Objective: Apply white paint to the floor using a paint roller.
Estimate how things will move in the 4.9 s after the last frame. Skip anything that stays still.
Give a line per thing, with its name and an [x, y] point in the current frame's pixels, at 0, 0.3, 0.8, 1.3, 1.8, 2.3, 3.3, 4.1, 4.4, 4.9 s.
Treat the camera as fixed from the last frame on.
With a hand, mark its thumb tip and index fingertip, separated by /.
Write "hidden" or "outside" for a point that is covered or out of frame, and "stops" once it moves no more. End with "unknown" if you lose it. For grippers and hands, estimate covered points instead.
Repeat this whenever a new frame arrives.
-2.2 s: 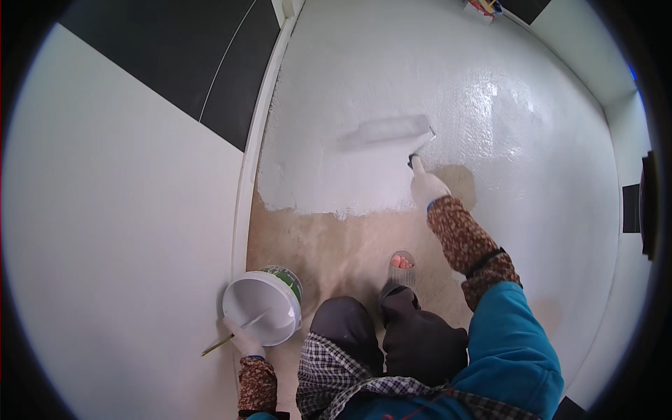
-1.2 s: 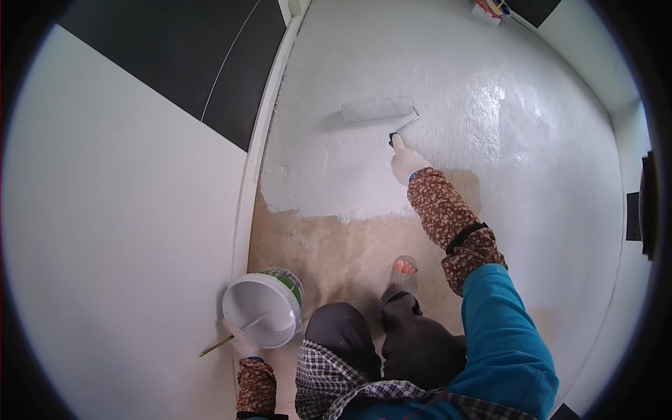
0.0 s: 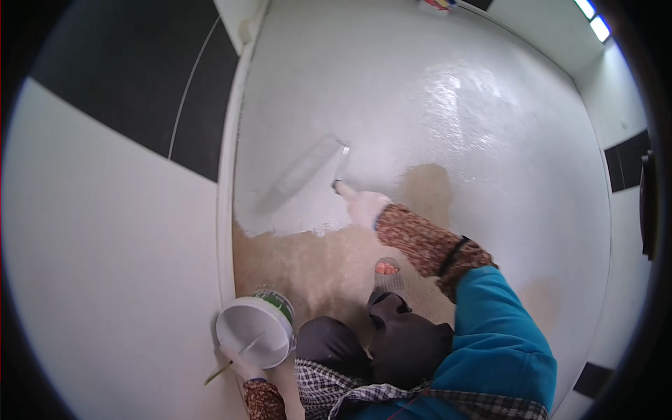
paint roller with black handle: [318, 163] [317, 157] [447, 225] [448, 124] [445, 236] [446, 190] [457, 266] [300, 217] [305, 220] [305, 220]
left hand: [222, 347]/[232, 341] [218, 347]/[225, 341] [217, 346]/[226, 342] [216, 349]/[219, 347] [217, 343]/[226, 340] [211, 337]/[222, 337] [216, 342]/[224, 337] [212, 345]/[211, 340] [210, 343]/[214, 337] [211, 339]/[217, 334]
right hand: [358, 202]/[346, 183] [348, 197]/[340, 183] [451, 284]/[458, 261] [445, 160]/[449, 147] [441, 291]/[450, 263] [431, 229]/[439, 217] [493, 294]/[500, 289] [367, 238]/[375, 231] [451, 293]/[453, 300] [441, 309]/[445, 313]

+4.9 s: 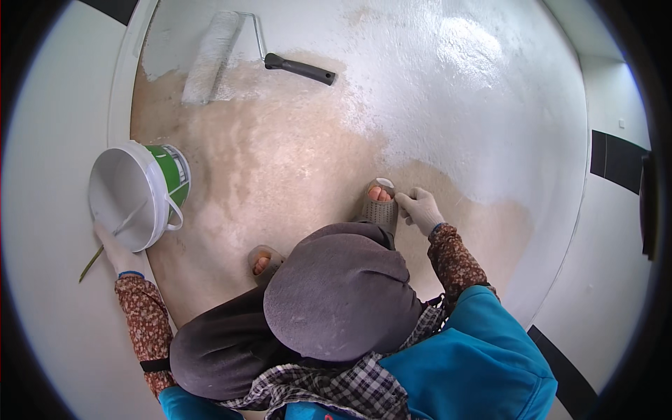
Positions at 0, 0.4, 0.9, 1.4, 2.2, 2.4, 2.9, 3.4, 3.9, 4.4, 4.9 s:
left hand: [96, 222]/[112, 219] [96, 221]/[111, 218] [95, 222]/[110, 219] [96, 223]/[111, 218] [95, 222]/[110, 218] [92, 224]/[112, 212] [151, 249]/[182, 257] [323, 188]/[313, 181] [408, 159]/[400, 93] [217, 179]/[201, 197] [257, 206]/[229, 227]
right hand: [399, 196]/[404, 205] [394, 190]/[405, 193] [380, 179]/[395, 185] [380, 154]/[391, 151] [429, 158]/[437, 146] [429, 159]/[414, 162] [397, 182]/[382, 188] [441, 166]/[408, 165] [370, 137]/[302, 98] [381, 150]/[380, 156] [377, 183]/[387, 187]

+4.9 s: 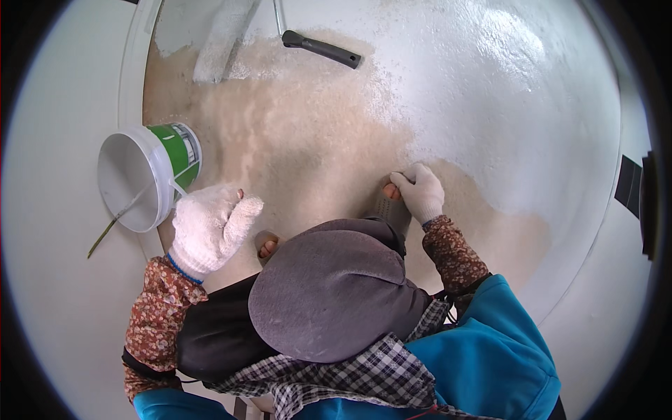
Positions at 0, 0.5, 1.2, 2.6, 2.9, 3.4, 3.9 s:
right hand: [397, 176]/[407, 182] [421, 158]/[416, 169] [402, 181]/[397, 181] [409, 182]/[402, 183] [415, 182]/[415, 180] [392, 170]/[405, 175] [425, 174]/[426, 181]

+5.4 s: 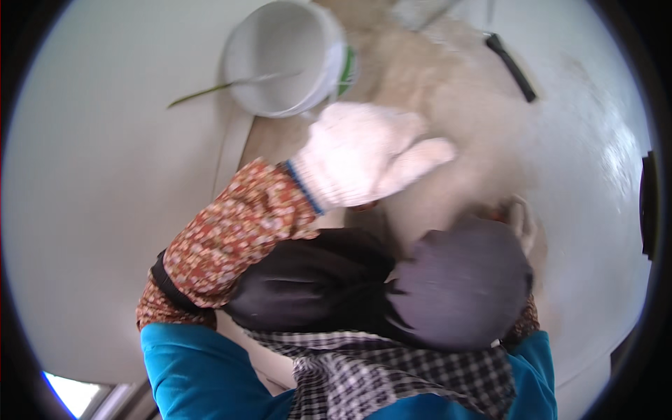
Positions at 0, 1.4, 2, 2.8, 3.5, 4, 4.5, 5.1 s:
paint roller with black handle: [433, 8] [433, 8] [433, 8] [433, 8] [433, 8] [433, 8] [439, 9] [559, 220]
left hand: [445, 158]/[404, 144] [437, 145]/[404, 146] [335, 194]/[326, 188] [421, 213]/[422, 177] [403, 147]/[378, 145] [402, 246]/[375, 238] [387, 300]/[362, 294] [343, 337]/[329, 317]
right hand: [497, 204]/[491, 202] [515, 185]/[516, 180] [510, 184]/[521, 177] [447, 168]/[435, 150] [423, 181]/[415, 175] [508, 114]/[518, 111] [488, 86]/[498, 80] [508, 262]/[501, 264]

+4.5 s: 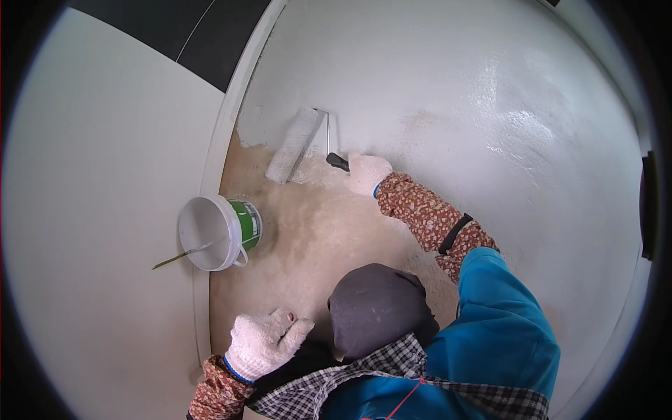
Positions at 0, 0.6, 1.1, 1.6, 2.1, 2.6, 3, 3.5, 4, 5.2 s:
paint roller with black handle: [299, 141] [422, 226] [447, 264] [522, 174] [499, 253] [450, 118] [434, 124] [391, 104] [437, 171] [267, 120]
left hand: [309, 326]/[295, 329] [296, 361]/[283, 352] [297, 351]/[284, 345] [319, 293]/[297, 301] [336, 281]/[315, 287] [340, 279]/[322, 285] [337, 282]/[319, 289] [335, 294]/[321, 294] [254, 288]/[250, 298] [214, 270]/[226, 264]
right hand: [351, 174]/[359, 164] [429, 278]/[428, 283] [445, 310]/[445, 308] [508, 215]/[507, 214] [487, 319]/[493, 308] [476, 182]/[481, 172] [469, 186]/[475, 179] [437, 157]/[443, 147] [492, 212]/[495, 205] [281, 163]/[293, 163]

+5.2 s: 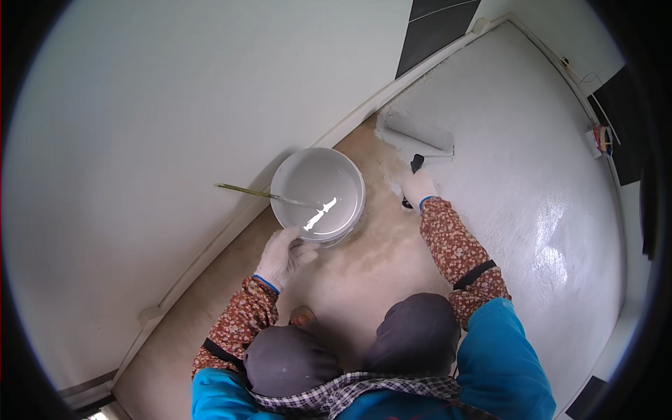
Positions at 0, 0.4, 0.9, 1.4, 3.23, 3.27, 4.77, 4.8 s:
paint roller with black handle: [422, 132] [429, 127] [404, 141] [379, 160] [388, 167] [393, 159] [433, 142] [433, 142]
white paint bucket with green label: [318, 196] [309, 217] [279, 256] [274, 262] [275, 267] [275, 267] [271, 261] [272, 262]
left hand: [296, 228]/[307, 228] [283, 251]/[294, 249] [254, 289]/[263, 276] [248, 290]/[258, 281] [246, 270]/[229, 257] [246, 270]/[229, 256] [228, 254]/[230, 251] [230, 254]/[230, 251]
right hand: [405, 173]/[410, 179] [412, 149]/[406, 154] [372, 191]/[376, 183] [353, 210]/[361, 206] [373, 202]/[367, 217] [378, 192]/[372, 207] [407, 167]/[405, 180] [406, 172]/[408, 183]

